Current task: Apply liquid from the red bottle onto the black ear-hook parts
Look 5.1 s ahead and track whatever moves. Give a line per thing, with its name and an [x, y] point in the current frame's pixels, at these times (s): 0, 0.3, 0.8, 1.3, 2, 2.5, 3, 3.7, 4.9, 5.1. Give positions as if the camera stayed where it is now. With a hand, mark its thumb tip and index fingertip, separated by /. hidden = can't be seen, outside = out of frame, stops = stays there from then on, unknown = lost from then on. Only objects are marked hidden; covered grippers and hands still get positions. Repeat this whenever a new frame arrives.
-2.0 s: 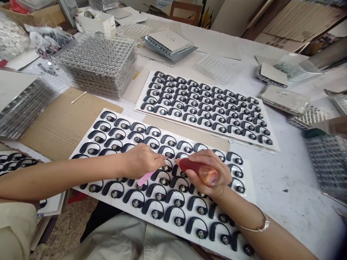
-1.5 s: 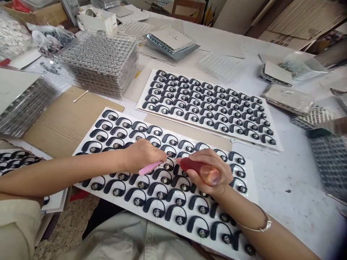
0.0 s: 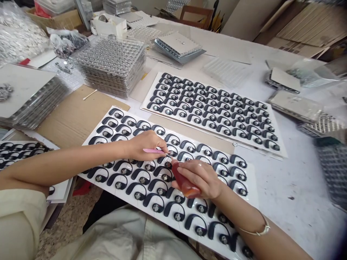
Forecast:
red squeeze bottle: [184, 180] [221, 152] [265, 155] [208, 180] [193, 179] [193, 180] [193, 180] [200, 186] [194, 187] [194, 188]
pink tweezers: [155, 151] [154, 151] [149, 177] [152, 201] [153, 206] [153, 207] [153, 207] [153, 206] [153, 206] [153, 201]
left hand: [165, 155]/[168, 156] [164, 155]/[168, 156] [163, 168]/[167, 168] [163, 179]/[167, 179] [164, 180]/[164, 179] [164, 180]/[164, 180] [165, 181]/[165, 179] [165, 182]/[165, 179] [164, 180]/[165, 180] [161, 179]/[166, 178]
right hand: [172, 182]/[176, 170] [219, 147]/[212, 146] [249, 152]/[245, 142] [195, 177]/[201, 167] [181, 177]/[187, 167] [180, 178]/[186, 167] [181, 177]/[187, 168] [186, 180]/[193, 171] [180, 184]/[186, 174] [181, 184]/[187, 175]

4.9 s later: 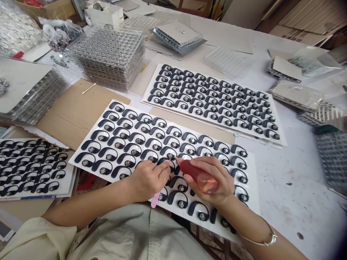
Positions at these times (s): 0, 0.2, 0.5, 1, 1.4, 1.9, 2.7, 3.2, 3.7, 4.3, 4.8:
red squeeze bottle: [197, 176] [198, 176] [199, 177] [199, 179] [199, 180] [199, 180] [201, 175] [200, 176] [196, 178] [190, 183] [291, 140]
pink tweezers: [157, 195] [157, 191] [156, 181] [157, 170] [155, 164] [155, 162] [154, 155] [154, 152] [154, 151] [154, 151] [150, 155]
left hand: [168, 171]/[168, 171] [165, 170]/[170, 169] [163, 168]/[170, 166] [166, 165]/[170, 165] [167, 162]/[169, 160] [166, 161]/[168, 159] [165, 159]/[167, 159] stops
right hand: [184, 173]/[190, 163] [184, 173]/[190, 164] [185, 175]/[191, 165] [185, 175]/[191, 166] [185, 177]/[191, 167] [184, 177]/[190, 168] [188, 172]/[193, 164] [187, 174]/[192, 165] [183, 177]/[187, 166] [176, 184]/[182, 171] [304, 125]/[298, 139]

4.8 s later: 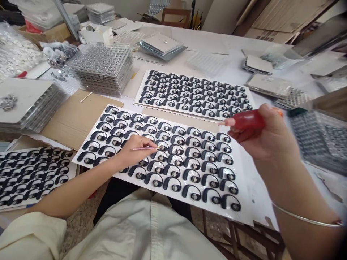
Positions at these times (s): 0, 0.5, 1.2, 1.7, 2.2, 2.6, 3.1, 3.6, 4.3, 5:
red squeeze bottle: [252, 120] [247, 153] [227, 140] [185, 149] [180, 149] [179, 149] [179, 149] [182, 150] stops
pink tweezers: [144, 148] [119, 158] [151, 177] [151, 181] stops
white sheet of black ear-hook parts: [160, 154] [162, 155] [157, 140] stops
left hand: [157, 150]/[158, 149] [134, 151]/[134, 148] [158, 159]/[163, 158] [158, 159]/[161, 159] [160, 158]/[161, 160] [159, 159]/[161, 160] [158, 157]/[161, 159] [158, 156]/[159, 161] [158, 156]/[159, 161] [158, 157]/[161, 159]
right hand: [256, 107]/[257, 119] [259, 142]/[261, 151] [226, 132]/[222, 132] [176, 147]/[180, 142] [171, 147]/[175, 142] [170, 147]/[174, 142] [171, 147]/[175, 143] [173, 149]/[177, 143] stops

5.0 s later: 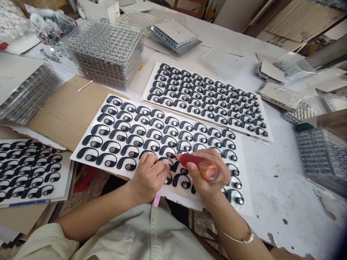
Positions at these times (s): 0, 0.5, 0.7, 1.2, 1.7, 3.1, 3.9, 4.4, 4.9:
red squeeze bottle: [198, 165] [199, 167] [200, 167] [200, 168] [199, 169] [197, 170] [194, 172] [215, 169] [243, 185]
pink tweezers: [158, 195] [158, 193] [158, 192] [157, 190] [157, 190] [157, 185] [146, 176] [147, 183] [154, 206]
left hand: [167, 167]/[170, 168] [167, 166]/[169, 168] [166, 166]/[169, 167] [165, 167]/[168, 167] [165, 167]/[168, 167] [164, 167]/[167, 167] [161, 162]/[162, 162] [162, 166]/[165, 167] [163, 182]/[169, 185]
right hand: [186, 161]/[193, 155] [187, 161]/[194, 157] [187, 162]/[194, 158] [187, 162]/[195, 159] [187, 164]/[194, 160] [185, 165]/[191, 161] [181, 168]/[187, 161] [211, 166]/[209, 164] [244, 183]/[236, 173]

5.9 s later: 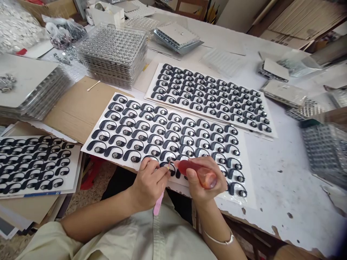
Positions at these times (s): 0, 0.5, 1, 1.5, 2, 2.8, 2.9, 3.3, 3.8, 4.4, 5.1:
red squeeze bottle: [197, 173] [197, 173] [197, 173] [199, 174] [205, 179] [201, 177] [201, 177] [201, 177] [201, 179] stops
pink tweezers: [159, 201] [159, 202] [159, 202] [160, 202] [159, 199] [159, 199] [159, 199] [158, 197] [157, 195] [156, 193] [142, 180]
left hand: [169, 173]/[172, 176] [169, 173]/[172, 175] [169, 173]/[173, 175] [169, 173]/[172, 175] [167, 172]/[171, 175] [166, 173]/[172, 174] [166, 173]/[172, 174] [165, 172]/[171, 174] [166, 172]/[171, 174] [166, 172]/[170, 173] [154, 162]/[156, 163]
right hand: [185, 167]/[194, 163] [185, 167]/[194, 163] [187, 167]/[194, 163] [189, 167]/[197, 164] [194, 171]/[203, 167] [190, 170]/[199, 166] [190, 170]/[199, 166] [190, 171]/[199, 167] [190, 172]/[198, 168] [190, 172]/[198, 168] [190, 175]/[201, 169]

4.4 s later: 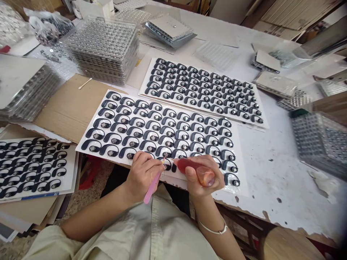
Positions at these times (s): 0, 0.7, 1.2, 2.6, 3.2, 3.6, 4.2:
red squeeze bottle: [195, 170] [195, 173] [194, 173] [220, 167] [208, 175] [200, 178] [191, 177]
pink tweezers: [152, 187] [138, 176] [138, 175] [139, 188] [149, 206] [149, 210] [149, 212]
left hand: [161, 167]/[165, 168] [150, 158]/[152, 159] [150, 158]/[152, 158] [154, 169]/[157, 170] [160, 179]/[164, 183] [161, 180]/[164, 183] [159, 182]/[163, 184]
right hand: [184, 165]/[192, 161] [184, 168]/[194, 162] [184, 168]/[190, 163] [228, 166]/[219, 159] [211, 176]/[203, 163] [202, 181]/[198, 167] [183, 179]/[189, 165]

